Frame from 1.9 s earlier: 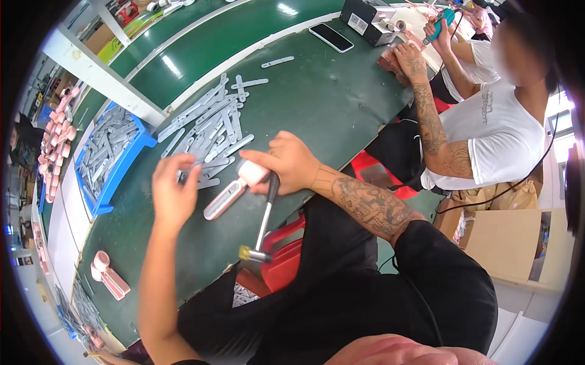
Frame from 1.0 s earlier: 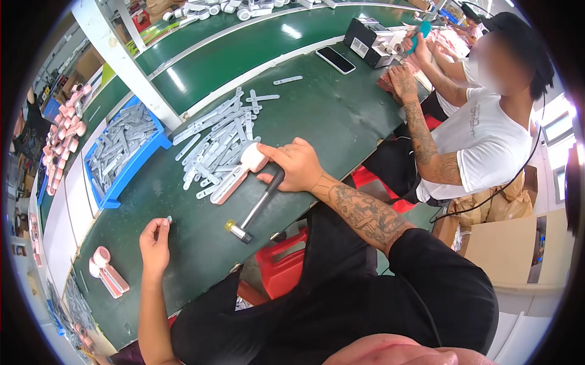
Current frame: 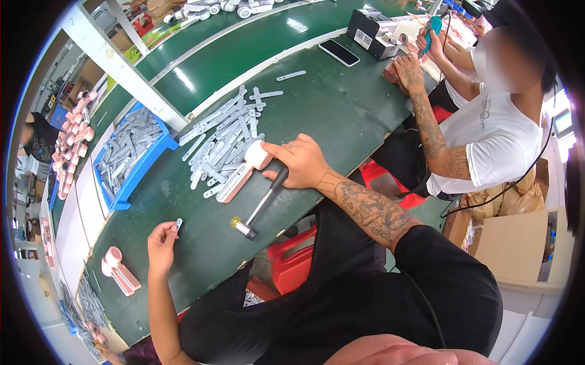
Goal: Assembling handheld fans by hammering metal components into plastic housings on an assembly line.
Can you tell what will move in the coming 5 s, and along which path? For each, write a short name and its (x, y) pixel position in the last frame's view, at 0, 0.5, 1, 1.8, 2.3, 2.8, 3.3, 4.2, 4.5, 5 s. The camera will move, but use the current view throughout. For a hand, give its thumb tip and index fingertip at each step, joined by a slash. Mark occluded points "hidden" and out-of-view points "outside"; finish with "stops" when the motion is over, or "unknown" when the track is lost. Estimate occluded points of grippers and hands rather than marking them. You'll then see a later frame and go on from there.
small mallet with black grip and yellow-tipped head: (262, 200) (263, 200) (263, 201) (278, 88) (297, 144) (262, 184) (273, 174) (303, 195) (333, 148) (305, 111)
pink handheld fan: hidden hidden hidden (310, 120) (299, 180) (274, 199) (271, 202) (272, 200) (269, 204) (266, 177)
flat grey metal strip: (176, 227) (176, 230) (176, 235) (175, 232) (264, 212) (266, 213) (262, 215) (264, 216) (260, 218) (254, 188)
left hand: (174, 226)/(177, 225) (175, 227)/(176, 225) (176, 228)/(177, 226) (176, 224)/(175, 218) (270, 207)/(268, 199) (268, 212)/(266, 204) (269, 208)/(263, 204) (270, 208)/(267, 205) (265, 227)/(243, 217) (251, 203)/(234, 201)
right hand: (268, 172)/(265, 145) (267, 172)/(263, 144) (267, 173)/(265, 145) (300, 101)/(290, 88) (310, 161)/(307, 137) (279, 195)/(278, 167) (301, 191)/(288, 167) (341, 207)/(322, 187) (342, 173)/(336, 150) (323, 120)/(324, 110)

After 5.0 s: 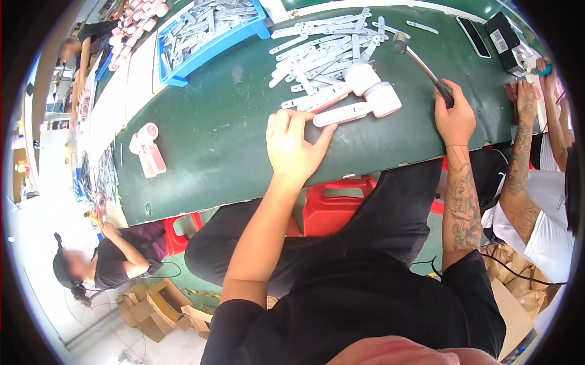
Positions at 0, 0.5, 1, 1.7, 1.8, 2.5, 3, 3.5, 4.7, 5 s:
small mallet with black grip and yellow-tipped head: (424, 68) (418, 74) (417, 77) (377, 117) (369, 114) (443, 38) (440, 93) (363, 113) (360, 118) (360, 119)
pink handheld fan: hidden hidden hidden hidden hidden (450, 75) (424, 130) (362, 147) (358, 148) (356, 148)
flat grey metal strip: (341, 114) (344, 119) (344, 119) (333, 123) (329, 122) (337, 125) stops
flat grey metal strip: (298, 102) (301, 101) (244, 139) (311, 139) (311, 140) (236, 151) (319, 178) (317, 159) (318, 155) (296, 159)
left hand: (330, 127)/(314, 118) (291, 109)/(288, 98) (236, 145)/(241, 142) (328, 135)/(318, 124) (328, 136)/(316, 125) (245, 148)/(235, 135) (326, 174)/(319, 162) (320, 152)/(320, 143) (321, 155)/(318, 146) (320, 161)/(309, 149)
right hand: (438, 88)/(443, 79) (435, 90)/(440, 79) (433, 93)/(439, 82) (382, 124)/(393, 88) (373, 125)/(393, 96) (454, 59)/(453, 46) (438, 124)/(447, 108) (375, 143)/(387, 125) stops

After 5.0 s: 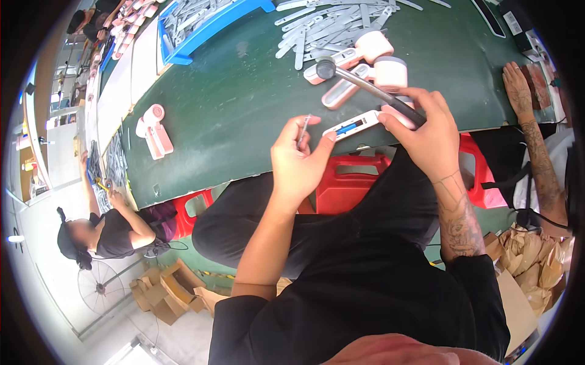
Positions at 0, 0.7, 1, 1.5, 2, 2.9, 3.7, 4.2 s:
small mallet with black grip and yellow-tipped head: (370, 89) (317, 182) (315, 181) (411, 82) (388, 97) (421, 125) (397, 82) (392, 87)
pink handheld fan: (367, 120) (369, 119) (370, 119) (373, 118) (374, 117) (377, 118) (374, 118) (374, 110)
flat grey metal strip: (343, 89) (343, 89) (343, 89) (343, 89) (343, 89) (343, 89) (343, 89) (353, 80)
flat grey metal strip: (303, 130) (317, 133) (319, 131) (348, 126) (358, 124) (359, 125) (356, 124) (354, 115)
left hand: (329, 133)/(318, 121) (331, 135)/(332, 127) (331, 134)/(332, 127) (353, 123)/(351, 110) (364, 122)/(366, 114) (365, 123)/(363, 120) (366, 133)/(339, 91) (351, 89)/(328, 52)
right hand: (387, 115)/(399, 92) (361, 151)/(344, 133) (361, 156)/(343, 132) (414, 107)/(415, 93) (413, 120)/(410, 97) (449, 163)/(442, 135) (395, 134)/(409, 97) (396, 126)/(410, 94)

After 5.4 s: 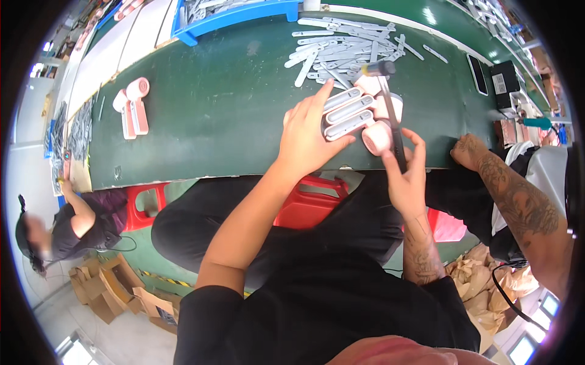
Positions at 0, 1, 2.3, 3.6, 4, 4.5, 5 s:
small mallet with black grip and yellow-tipped head: (391, 114) (387, 123) (391, 131) (381, 133) (398, 114) (359, 120) (427, 111)
pink handheld fan: (363, 123) (355, 117) (358, 117) (353, 120) (356, 118) (349, 120) (354, 119)
left hand: (349, 144)/(328, 80) (347, 124)/(338, 74) (351, 128)/(338, 76) (345, 131)/(334, 79) (344, 130)/(334, 80) (345, 130)/(318, 64) (350, 133)/(329, 65)
right hand: (382, 152)/(400, 134) (410, 162)/(405, 131) (417, 173)/(414, 141) (405, 168)/(401, 136) (411, 155)/(408, 122) (389, 159)/(381, 128) (428, 156)/(436, 126)

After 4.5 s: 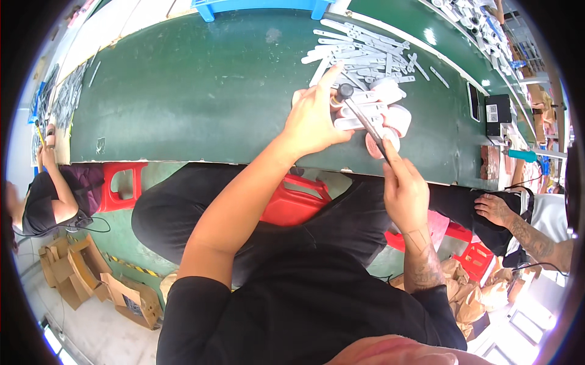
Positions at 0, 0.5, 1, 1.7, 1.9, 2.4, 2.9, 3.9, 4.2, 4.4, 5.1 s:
small mallet with black grip and yellow-tipped head: (367, 126) (432, 129) (405, 130) (390, 149) (432, 140) (435, 120) (417, 122) stops
pink handheld fan: (370, 96) (371, 97) (374, 100) (373, 99) (370, 98) (117, 81) (117, 88) stops
pink handheld fan: (375, 109) (376, 111) (381, 113) (379, 114) (378, 116) (123, 84) (105, 86) stops
pink handheld fan: (369, 124) (372, 124) (375, 125) (373, 128) (371, 131) (127, 88) (95, 100) stops
left hand: (349, 133)/(338, 65) (354, 137)/(349, 68) (361, 133)/(364, 81) (358, 133)/(358, 82) (351, 132)/(350, 98) (123, 91)/(100, 99) (181, 43)/(166, 22) (250, 100)/(255, 78) (250, 103)/(255, 81) (250, 106)/(256, 84) (253, 111)/(262, 88)
right hand: (390, 167)/(388, 137) (426, 170)/(437, 144) (411, 176)/(416, 145) (402, 189)/(408, 159) (428, 178)/(440, 152) (436, 146)/(447, 134) (425, 142)/(432, 146) stops

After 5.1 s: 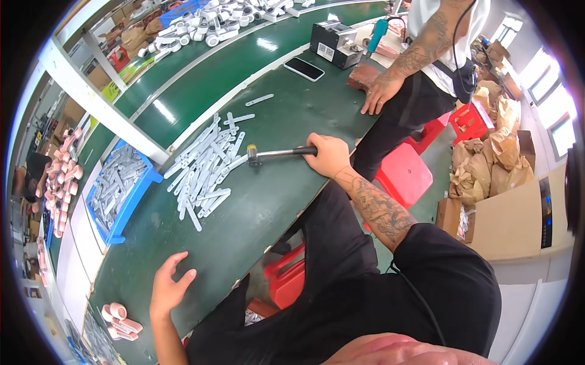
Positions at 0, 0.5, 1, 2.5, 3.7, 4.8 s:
small mallet with black grip and yellow-tipped head: (282, 152) (283, 153) (282, 153) (416, 169) hidden (362, 200)
left hand: (194, 273)/(185, 254) (193, 274)/(185, 256) (190, 275)/(182, 255) (165, 283)/(159, 270) (171, 277)/(164, 266) (156, 323)/(177, 303)
right hand: (305, 151)/(313, 146) (304, 148)/(314, 146) (304, 152)/(311, 146) (420, 157)/(421, 163) (428, 217)/(425, 219) (349, 201)/(353, 213)

